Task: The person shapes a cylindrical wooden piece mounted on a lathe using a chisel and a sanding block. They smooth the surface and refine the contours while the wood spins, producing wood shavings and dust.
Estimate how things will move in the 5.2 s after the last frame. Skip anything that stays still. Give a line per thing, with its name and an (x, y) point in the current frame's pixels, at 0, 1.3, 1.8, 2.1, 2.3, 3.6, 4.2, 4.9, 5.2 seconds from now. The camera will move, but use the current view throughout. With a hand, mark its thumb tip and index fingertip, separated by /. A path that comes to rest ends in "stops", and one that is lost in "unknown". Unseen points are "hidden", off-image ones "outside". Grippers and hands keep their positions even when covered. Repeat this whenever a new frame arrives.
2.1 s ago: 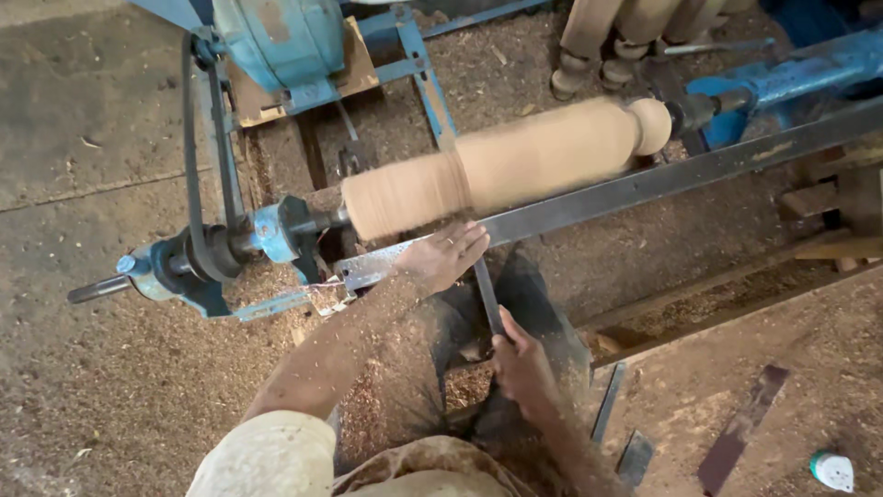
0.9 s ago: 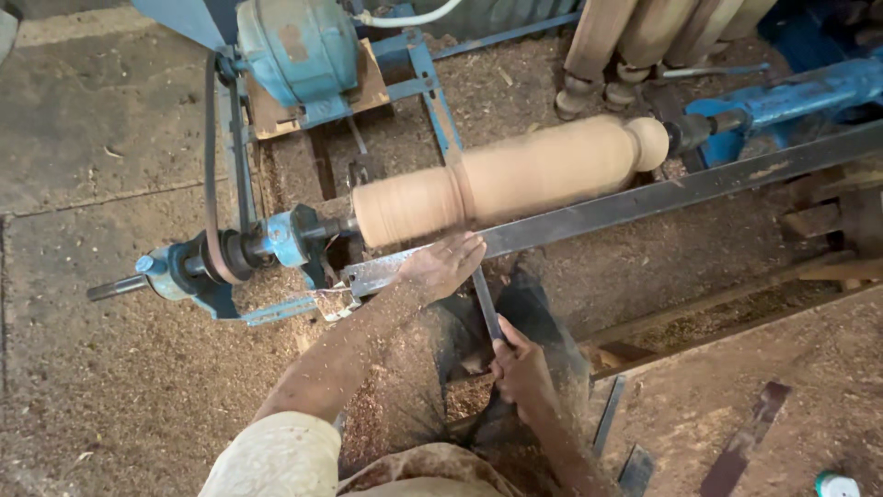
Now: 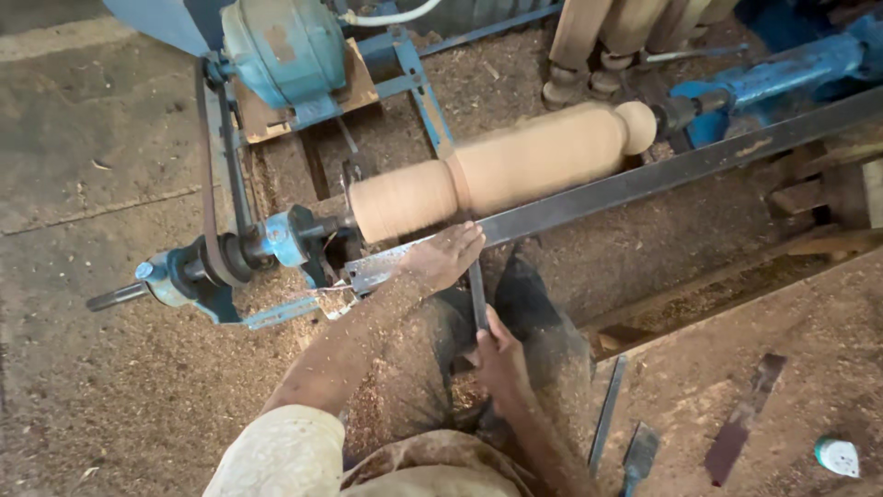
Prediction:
long flat steel chisel: (477, 293) (485, 285) (502, 280) (487, 289) (480, 289) (468, 290) (468, 288) (494, 271) (475, 298)
left hand: (462, 261)/(478, 238) (455, 254)/(474, 230) (459, 262)/(476, 235) (460, 262)/(474, 236) (463, 262)/(473, 236) (475, 259)/(471, 230) (471, 256)/(475, 228) (498, 297)/(499, 307) (450, 274)/(474, 244)
right hand: (479, 334)/(482, 307) (502, 319)/(495, 294) (527, 318)/(519, 296) (503, 331)/(497, 308) (494, 333)/(490, 310) (468, 327)/(471, 304) (474, 324)/(473, 302) (499, 334)/(515, 302) (484, 337)/(478, 322)

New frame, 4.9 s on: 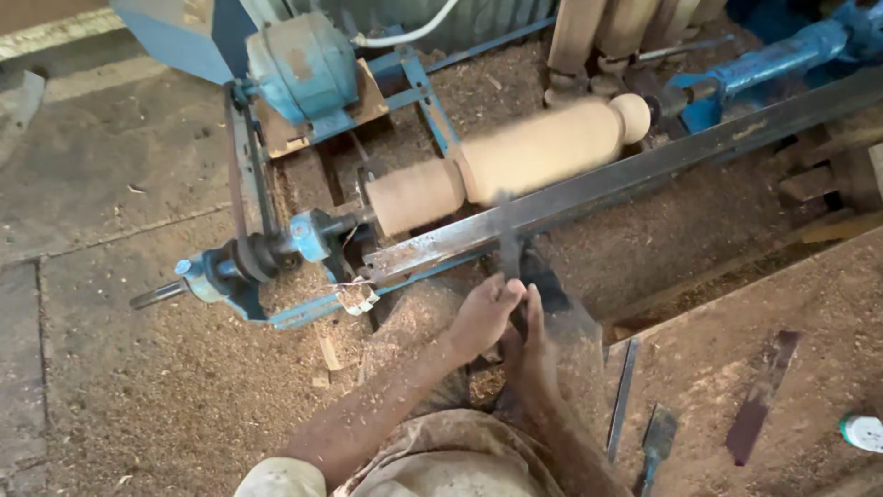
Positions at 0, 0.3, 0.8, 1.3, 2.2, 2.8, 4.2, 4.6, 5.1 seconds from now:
long flat steel chisel: (509, 262) (492, 293) (497, 279) (487, 280) (483, 278) (475, 285) (493, 275) (484, 282) (467, 290)
left hand: (513, 287)/(515, 298) (467, 270)/(489, 240) (467, 264)/(478, 237) (467, 262)/(478, 232) (455, 262)/(461, 234) (456, 260)/(470, 232) (462, 260)/(466, 231) (463, 261)/(471, 231) (445, 266)/(453, 239)
right hand: (516, 322)/(530, 291) (501, 332)/(495, 318) (516, 316)/(511, 291) (499, 320)/(498, 298) (506, 310)/(501, 286) (480, 322)/(483, 300) (516, 309)/(509, 285) (494, 320)/(493, 297) (480, 322)/(476, 301)

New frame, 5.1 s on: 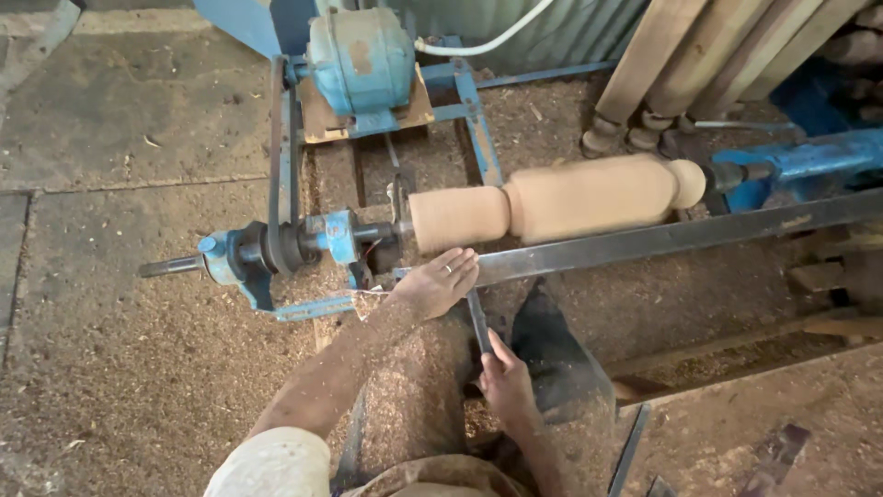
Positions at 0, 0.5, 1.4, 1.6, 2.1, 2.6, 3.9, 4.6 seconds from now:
left hand: (459, 289)/(473, 263) (459, 292)/(476, 263) (460, 291)/(476, 260) (463, 286)/(482, 258) (453, 289)/(465, 261) (440, 291)/(451, 263) (445, 289)/(453, 262) (448, 292)/(452, 262)

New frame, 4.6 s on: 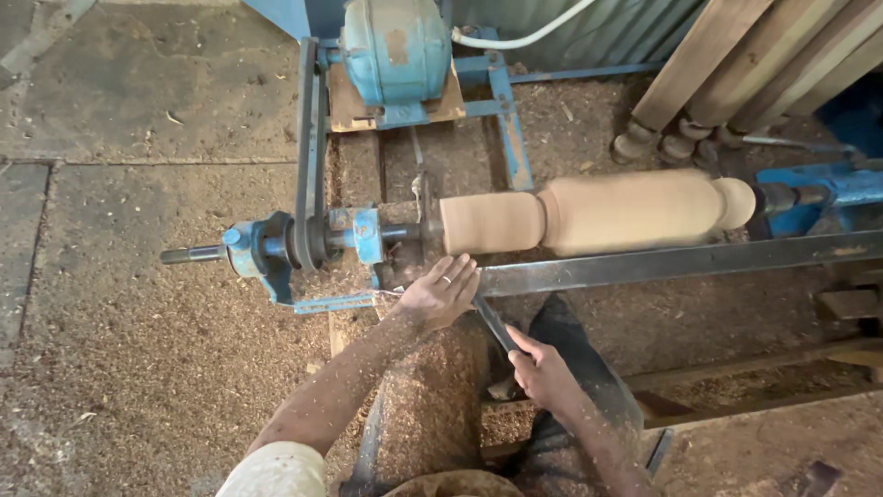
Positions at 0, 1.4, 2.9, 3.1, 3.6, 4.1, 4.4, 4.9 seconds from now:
long flat steel chisel: (493, 320) (483, 335) (482, 324) (482, 324) (483, 322) (477, 323) (467, 331) (473, 326)
left hand: (467, 303)/(473, 272) (353, 355)/(344, 318) (451, 302)/(469, 277) (455, 297)/(468, 275) (461, 297)/(465, 273) (452, 299)/(465, 274) (447, 301)/(465, 277) (454, 295)/(464, 273)
right hand: (512, 355)/(507, 327) (484, 376)/(495, 350) (497, 368)/(496, 336) (499, 366)/(498, 335) (499, 361)/(496, 328) (483, 363)/(486, 329) (465, 372)/(474, 343) (480, 369)/(484, 339)

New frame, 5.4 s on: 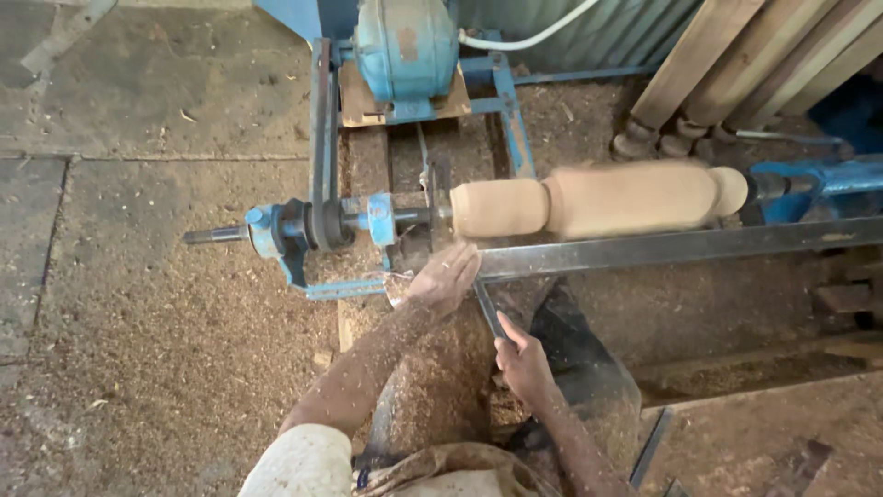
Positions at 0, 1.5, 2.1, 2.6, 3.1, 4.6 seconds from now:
right hand: (496, 342)/(495, 312) (506, 344)/(507, 317) (517, 333)/(514, 304) (488, 346)/(494, 321) (506, 337)/(508, 311) (504, 338)/(506, 312)

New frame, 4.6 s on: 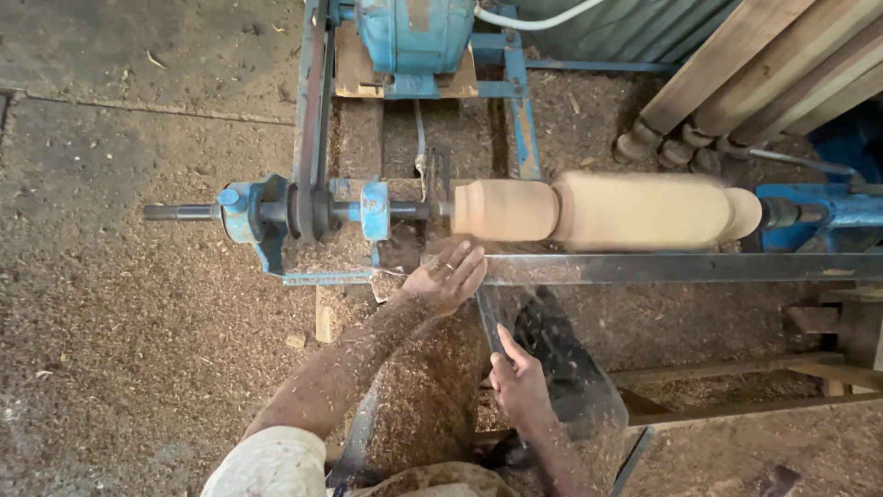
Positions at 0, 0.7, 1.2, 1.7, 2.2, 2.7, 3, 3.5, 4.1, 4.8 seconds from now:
long flat steel chisel: (488, 315) (484, 325) (468, 325) (475, 325) (475, 327) (482, 320) (485, 320) (487, 312) (533, 320) (516, 339)
left hand: (469, 282)/(479, 263) (460, 296)/(478, 268) (460, 306)/(482, 285) (463, 301)/(485, 278) (471, 298)/(483, 279) (462, 291)/(481, 268) (467, 288)/(480, 266) (462, 295)/(477, 267) (330, 348)/(314, 308) (517, 381)/(510, 383)
right hand: (493, 359)/(498, 329) (485, 365)/(488, 334) (455, 381)/(469, 353) (466, 375)/(478, 347) (470, 376)/(481, 347) (483, 363)/(489, 331) (490, 360)/(494, 328) (496, 356)/(496, 323) (510, 367)/(526, 340) (503, 416)/(520, 387)

